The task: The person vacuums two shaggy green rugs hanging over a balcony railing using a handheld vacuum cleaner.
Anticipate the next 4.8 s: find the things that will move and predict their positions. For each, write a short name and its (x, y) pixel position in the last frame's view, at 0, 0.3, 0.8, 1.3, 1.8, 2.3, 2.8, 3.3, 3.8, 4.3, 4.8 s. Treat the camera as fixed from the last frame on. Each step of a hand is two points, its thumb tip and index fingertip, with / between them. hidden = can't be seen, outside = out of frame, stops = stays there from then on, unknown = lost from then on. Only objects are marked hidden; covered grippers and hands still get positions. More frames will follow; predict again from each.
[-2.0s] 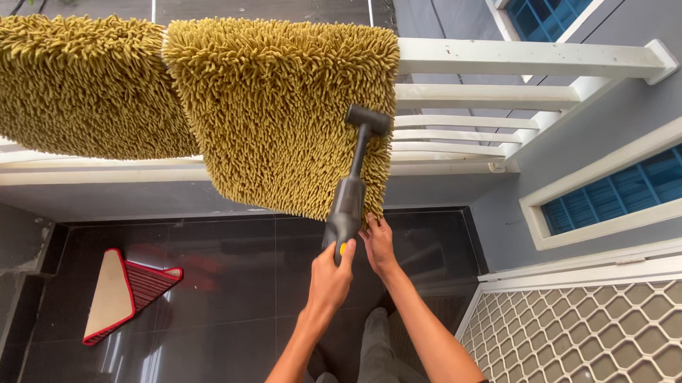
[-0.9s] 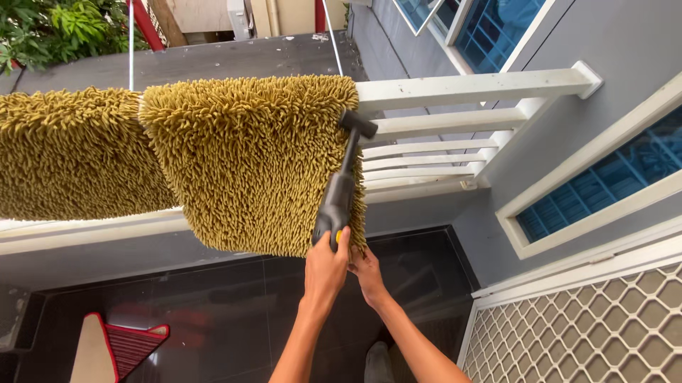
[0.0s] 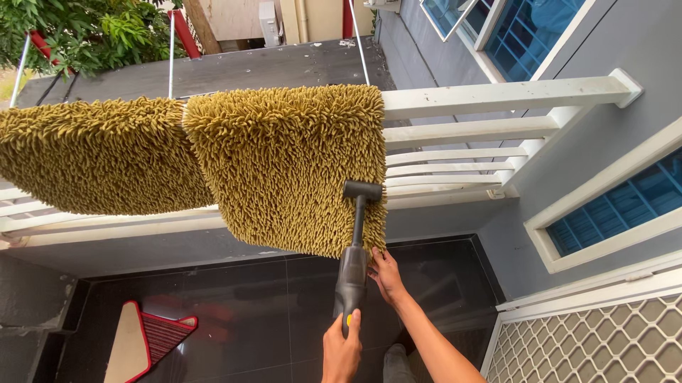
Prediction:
dark gray handheld vacuum cleaner: (353, 270) (351, 218) (353, 253) (343, 226) (342, 237) (331, 278) (350, 231) (359, 238) (349, 256) (333, 222) (357, 262)
left hand: (358, 311)/(358, 331) (355, 253)/(352, 265) (358, 291)/(359, 309) (349, 258)/(346, 277) (349, 270)/(351, 290) (337, 319)/(339, 338) (367, 263)/(362, 279) (372, 271)/(377, 291) (364, 288)/(374, 307) (344, 247)/(354, 266) (368, 295)/(379, 312)
right hand: (375, 250)/(368, 248) (377, 248)/(369, 247) (374, 247)/(367, 245) (374, 244)/(368, 243) (373, 242)/(369, 242) (368, 238)/(366, 238) (364, 239)/(359, 235) (358, 236)/(351, 234) (356, 238)/(347, 236) (358, 237)/(351, 232) (352, 229)/(350, 225)

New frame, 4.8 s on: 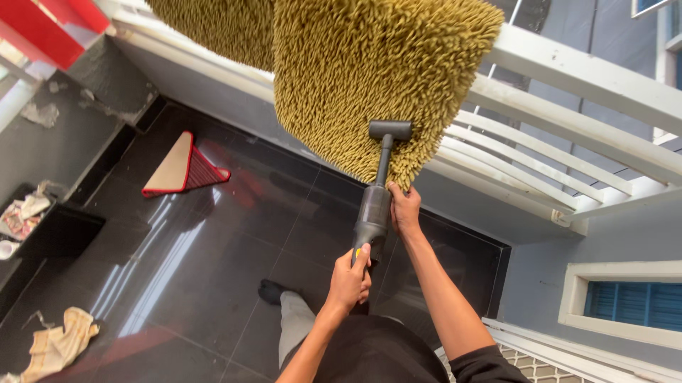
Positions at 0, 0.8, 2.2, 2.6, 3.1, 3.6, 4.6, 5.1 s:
dark gray handheld vacuum cleaner: (374, 211) (392, 118) (379, 175) (377, 168) (371, 208) (402, 127) (412, 106) (374, 191)
shaggy olive-green rug: (378, 77) (362, 81) (357, 77) (361, 75) (369, 79) stops
left hand: (366, 245)/(367, 265) (385, 144)/(384, 167) (369, 203)/(368, 225) (365, 194)/(365, 216) (363, 242)/(358, 264) (395, 152)/(389, 176) (404, 139)/(394, 162) (364, 227)/(356, 248)
right hand: (393, 182)/(394, 177) (392, 195)/(387, 188) (385, 195)/(381, 197) (387, 194)/(383, 196) (395, 190)/(391, 191) (393, 192)/(388, 194) (393, 199)/(388, 199) (390, 200)/(385, 199)

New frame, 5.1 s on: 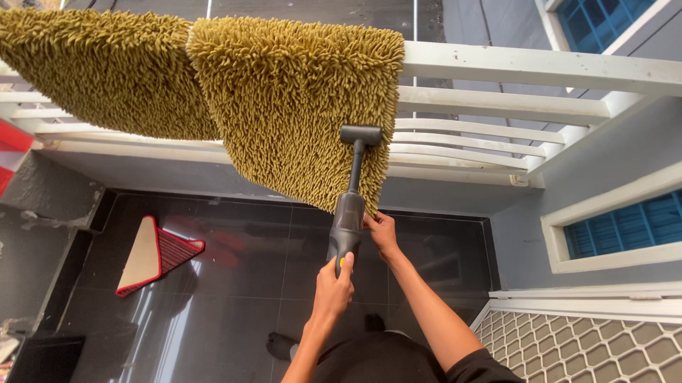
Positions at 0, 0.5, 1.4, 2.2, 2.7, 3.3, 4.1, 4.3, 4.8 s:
dark gray handheld vacuum cleaner: (347, 216) (355, 136) (357, 187) (349, 252) (342, 214) (347, 236) (328, 176) (325, 175) (320, 226)
left hand: (351, 253)/(350, 275) (357, 168)/(356, 190) (368, 220)/(354, 230) (360, 295)/(342, 294) (349, 249)/(343, 267) (353, 269)/(357, 289) (332, 204)/(336, 225) (330, 200)/(331, 222) (318, 257)/(320, 278)
right hand: (364, 214)/(360, 214) (364, 214)/(359, 218) (367, 209)/(362, 211) (364, 207)/(362, 210) (366, 205)/(363, 211) (360, 202)/(365, 215) (371, 201)/(365, 210) (374, 202)/(370, 212) (370, 191)/(371, 208)

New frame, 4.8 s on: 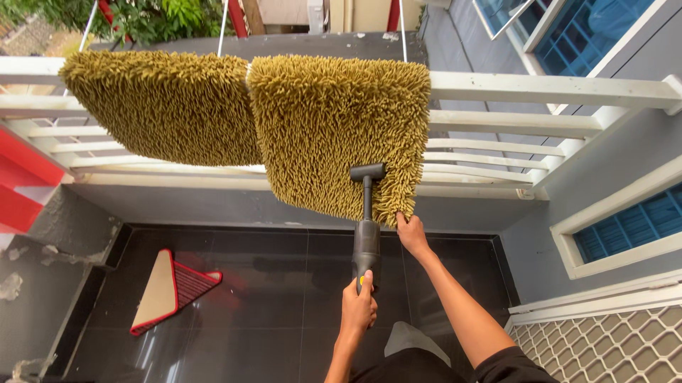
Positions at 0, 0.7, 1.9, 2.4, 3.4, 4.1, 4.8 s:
dark gray handheld vacuum cleaner: (367, 242) (367, 239) (359, 188) (373, 224) (375, 225) (372, 199) (377, 171)
shaggy olive-green rug: (339, 136) (348, 134) (341, 146) (336, 148) (332, 154) (342, 149) (340, 142)
left hand: (369, 270)/(371, 291) (367, 264)/(367, 286) (367, 216)/(366, 234) (383, 261)/(389, 272) (391, 259)/(395, 274) (383, 230)/(383, 248) (383, 201)/(379, 216)
right hand: (400, 212)/(401, 228) (403, 206)/(405, 220) (401, 230)/(394, 240) (399, 233)/(398, 248) (391, 231)/(390, 243) (404, 229)/(403, 242) (403, 227)/(399, 241)

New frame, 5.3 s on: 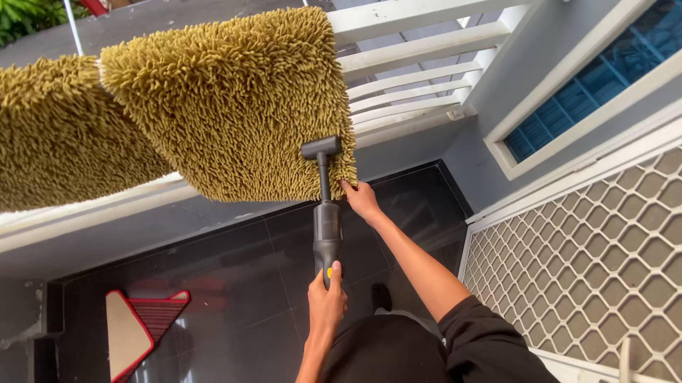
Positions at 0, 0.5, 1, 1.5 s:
dark gray handheld vacuum cleaner: (327, 227) (308, 140) (338, 233) (346, 237)
left hand: (338, 261)/(342, 281) (328, 171)/(328, 186) (366, 260)/(354, 270) (367, 273)/(373, 290)
right hand: (343, 181)/(343, 190) (346, 186)/(343, 196) (334, 180)/(328, 190) (326, 177)/(330, 183)

